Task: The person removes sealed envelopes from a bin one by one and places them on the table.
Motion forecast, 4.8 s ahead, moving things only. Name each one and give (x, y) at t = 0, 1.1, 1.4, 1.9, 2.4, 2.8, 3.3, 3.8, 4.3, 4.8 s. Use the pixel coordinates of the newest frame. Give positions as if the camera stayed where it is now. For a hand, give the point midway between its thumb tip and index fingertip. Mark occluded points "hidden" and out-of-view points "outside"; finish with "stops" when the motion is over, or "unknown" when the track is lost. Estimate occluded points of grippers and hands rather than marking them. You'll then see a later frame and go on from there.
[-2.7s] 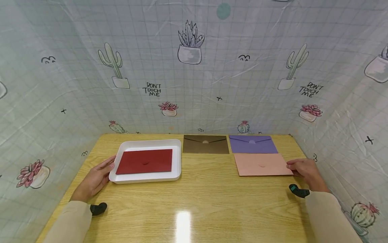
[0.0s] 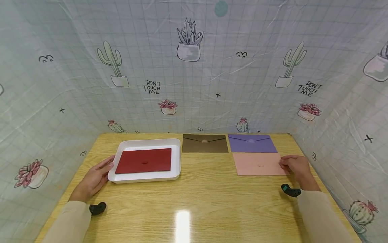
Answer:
right hand: (280, 160) (271, 158) (267, 158) (263, 158) (259, 159) (256, 159) (253, 159) (250, 158) (246, 158) (242, 159)

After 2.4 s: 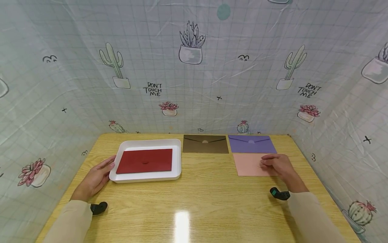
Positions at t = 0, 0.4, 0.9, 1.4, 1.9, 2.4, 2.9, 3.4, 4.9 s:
right hand: (260, 160) (257, 160) (253, 160) (251, 159) (247, 159) (243, 160) (238, 160) (233, 160) (221, 159)

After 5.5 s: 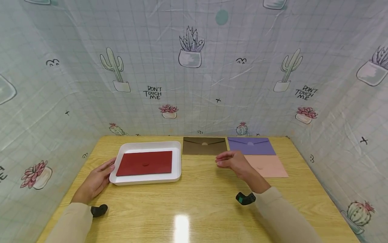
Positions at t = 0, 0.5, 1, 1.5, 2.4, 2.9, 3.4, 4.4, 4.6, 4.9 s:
right hand: (216, 161) (211, 161) (208, 161) (203, 161) (192, 164) (185, 165) (178, 165) (172, 165) (170, 165) (168, 165)

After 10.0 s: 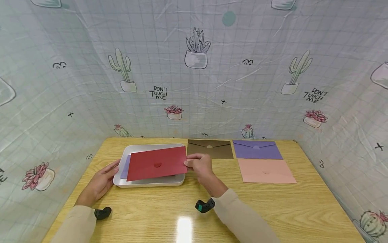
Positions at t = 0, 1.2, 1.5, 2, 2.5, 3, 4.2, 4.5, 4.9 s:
red envelope: (158, 163) (163, 164) (165, 164) (167, 164) (169, 164) (171, 163) (177, 162) (178, 163) (180, 163)
right hand: (183, 160) (190, 160) (192, 160) (194, 160) (196, 160) (199, 160) (204, 160) (206, 160) (208, 160)

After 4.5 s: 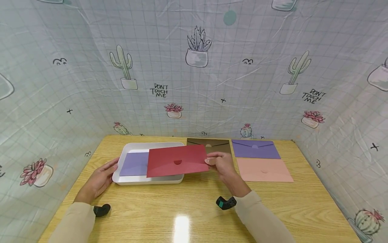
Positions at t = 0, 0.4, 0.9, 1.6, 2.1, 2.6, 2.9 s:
red envelope: (178, 161) (180, 161) (183, 161) (187, 161) (191, 160) (194, 160) (197, 160)
right hand: (205, 158) (208, 158) (210, 159) (215, 159) (218, 159) (221, 159) (224, 159)

